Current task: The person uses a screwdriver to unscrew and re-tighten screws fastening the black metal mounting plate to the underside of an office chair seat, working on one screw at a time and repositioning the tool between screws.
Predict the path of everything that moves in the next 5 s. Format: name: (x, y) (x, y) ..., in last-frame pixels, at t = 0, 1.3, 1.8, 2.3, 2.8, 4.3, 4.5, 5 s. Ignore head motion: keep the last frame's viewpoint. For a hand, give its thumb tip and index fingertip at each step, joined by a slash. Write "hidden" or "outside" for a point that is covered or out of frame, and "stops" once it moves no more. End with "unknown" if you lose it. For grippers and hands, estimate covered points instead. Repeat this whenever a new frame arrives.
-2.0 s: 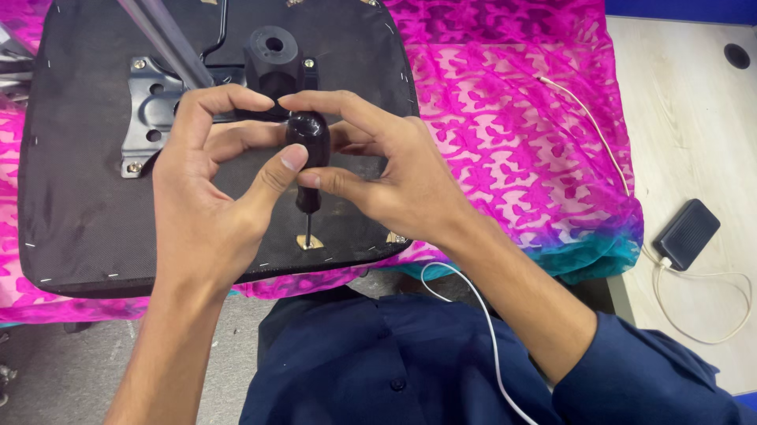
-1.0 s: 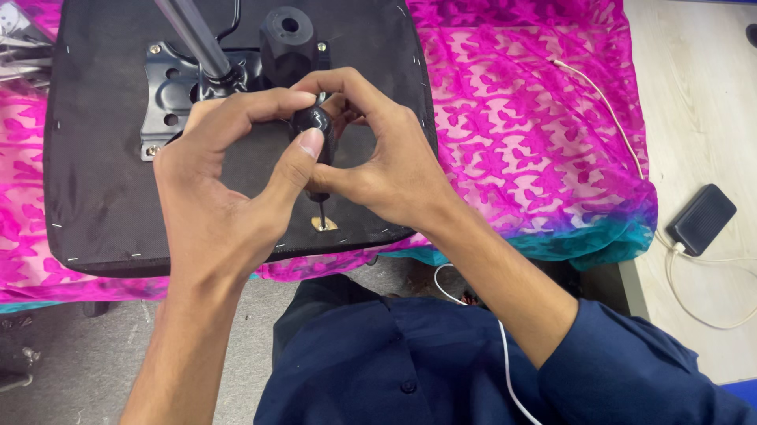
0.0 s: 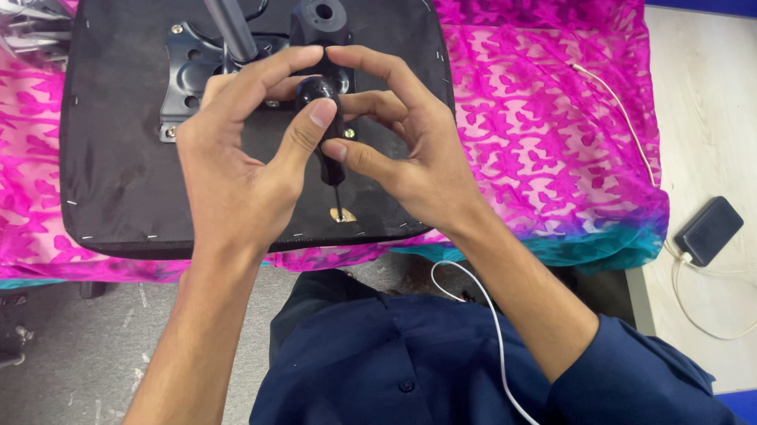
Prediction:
black-handled screwdriver: (325, 136) (342, 160) (327, 156) (321, 158) (337, 157) (342, 134) (341, 132) (334, 142)
left hand: (333, 108)/(307, 53) (338, 151)/(350, 110) (316, 141)/(337, 102) (306, 153)/(327, 106) (332, 141)/(345, 100) (383, 102)/(366, 74) (378, 112)/(361, 66) (328, 111)/(344, 77)
right hand: (320, 153)/(336, 55) (314, 181)/(331, 75) (306, 173)/(306, 123) (298, 178)/(298, 134) (319, 171)/(318, 111) (326, 149)/(325, 96) (325, 155)/(322, 97) (317, 166)/(319, 117)

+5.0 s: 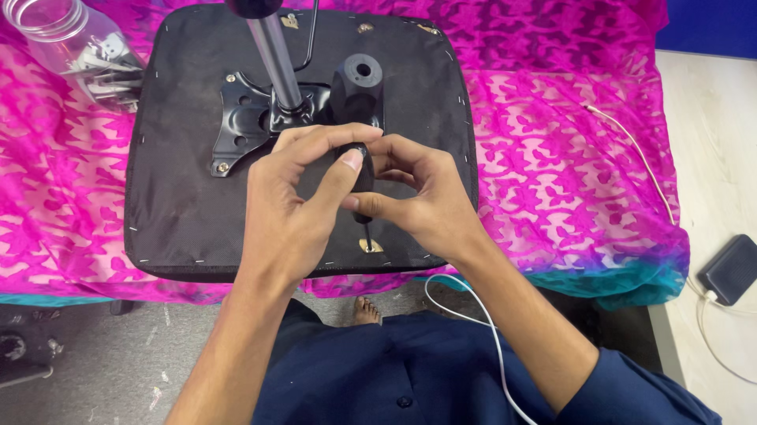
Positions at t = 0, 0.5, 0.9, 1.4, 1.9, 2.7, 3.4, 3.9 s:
black-handled screwdriver: (361, 183) (372, 183) (377, 181) (366, 173) (357, 177) (347, 183) (341, 185) (333, 185)
left hand: (357, 159)/(371, 131) (396, 167)/(383, 119) (409, 175)/(396, 143) (372, 147)/(375, 119) (397, 168)/(380, 140) (382, 161)/(372, 155) (360, 164)/(361, 150) (368, 169)/(351, 137)
right hand: (345, 202)/(347, 160) (355, 207)/(348, 159) (358, 205)/(359, 166) (357, 202)/(357, 173) (356, 212)/(356, 191) (347, 223)/(346, 194) (343, 226)/(348, 206) (339, 230)/(335, 186)

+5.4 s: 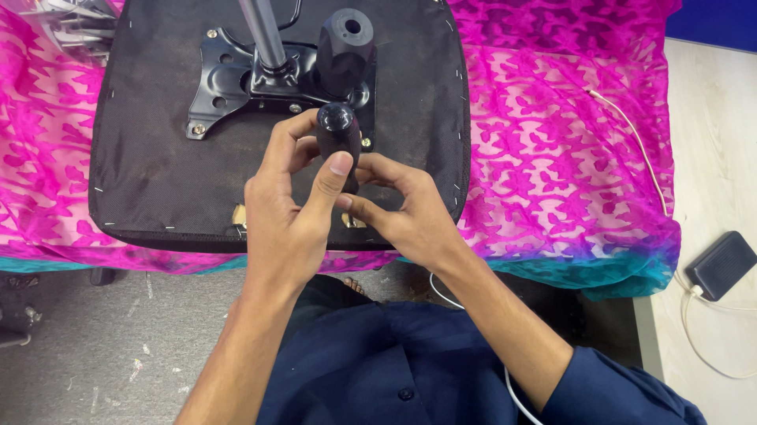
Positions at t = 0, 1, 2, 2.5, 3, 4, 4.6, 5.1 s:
black-handled screwdriver: (341, 149) (365, 154) (359, 160) (364, 150) (370, 160) (331, 155) (342, 144) (348, 170)
left hand: (349, 154)/(335, 118) (387, 170)/(361, 116) (397, 172)/(363, 133) (396, 159)/(353, 90) (418, 157)/(388, 124) (341, 100)/(342, 135) (335, 107)/(342, 99) (389, 150)/(382, 139)
right hand: (336, 204)/(338, 175) (342, 207)/(344, 169) (336, 210)/(340, 162) (345, 203)/(337, 168) (349, 198)/(352, 171) (326, 197)/(341, 173) (318, 184)/(320, 153) (330, 201)/(344, 136)

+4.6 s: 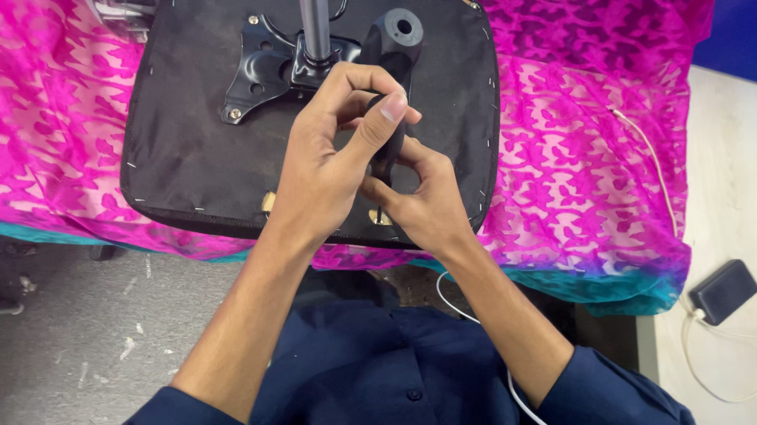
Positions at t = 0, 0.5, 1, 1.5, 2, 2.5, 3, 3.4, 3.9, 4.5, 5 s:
black-handled screwdriver: (386, 144) (388, 170) (395, 169) (397, 177) (393, 164) (386, 164) (409, 171) (418, 171) (417, 173) (415, 165) (401, 176)
left hand: (394, 108)/(395, 100) (438, 153)/(430, 142) (416, 138)/(425, 119) (407, 136)/(425, 157) (409, 133)/(419, 111) (435, 150)/(428, 132) (440, 131)/(451, 128) (452, 137)/(462, 123) (443, 147)/(443, 123) (430, 153)/(447, 103) (454, 185)/(442, 147)
right hand: (354, 182)/(357, 151) (363, 199)/(381, 137) (368, 198)/(378, 166) (376, 215)/(371, 209) (365, 206)/(381, 175) (374, 203)/(379, 168) (379, 201)/(382, 174) (386, 199)/(402, 169) (391, 198)/(400, 171) (392, 198)/(407, 137) (383, 195)/(408, 162)

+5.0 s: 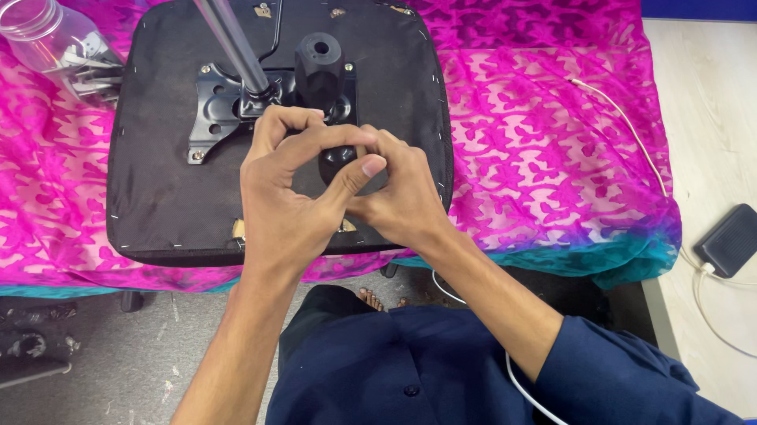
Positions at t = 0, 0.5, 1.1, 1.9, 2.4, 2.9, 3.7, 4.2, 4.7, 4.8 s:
black-handled screwdriver: (338, 170) (334, 164) (335, 159) (340, 154) (324, 151) (314, 157) (355, 156) (380, 145) (410, 104) (410, 99)
left hand: (378, 169)/(359, 136) (341, 144)/(353, 122) (356, 142)/(351, 105) (346, 150)/(340, 109) (354, 154)/(318, 101) (339, 152)/(317, 114) (333, 168)/(331, 130) (346, 221)/(343, 210) (341, 211)/(340, 204) (336, 203)/(334, 196)
right hand: (334, 191)/(353, 157) (328, 199)/(348, 169) (328, 191)/(328, 163) (327, 191)/(325, 169) (324, 192)/(321, 152) (321, 191)/(334, 174) (338, 195)/(339, 164) (340, 181)/(362, 165) (370, 121)/(390, 107) (371, 117)/(390, 104)

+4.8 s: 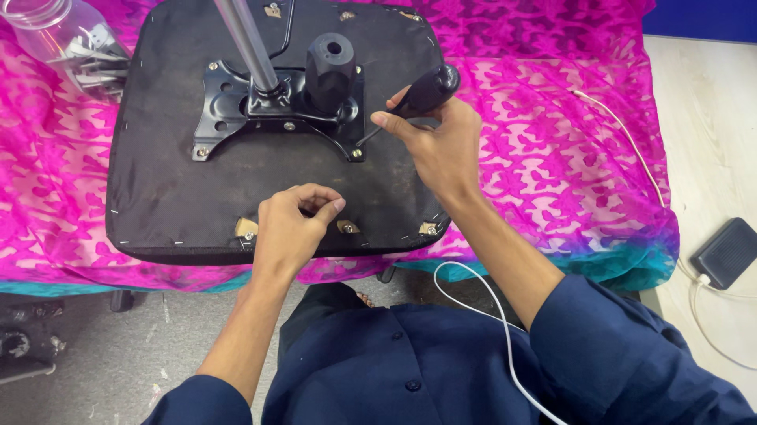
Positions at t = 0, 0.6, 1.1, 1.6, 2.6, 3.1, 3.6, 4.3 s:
black-handled screwdriver: (415, 102) (420, 104) (418, 99) (413, 99) (415, 91) (390, 74) (377, 66) (378, 66)
left hand: (339, 203)/(336, 196) (350, 177)/(348, 174) (359, 159)/(359, 145) (357, 135)/(363, 118) (340, 114)/(350, 97) (366, 31)/(374, 11) (405, 19)/outside (407, 26)/(407, 12)
right hand: (376, 118)/(395, 106) (382, 123)/(397, 111) (381, 121)/(399, 107) (383, 118)/(392, 106) (381, 111)/(391, 102) (357, 103)/(374, 58) (368, 97)/(366, 52) (361, 79)/(382, 51)

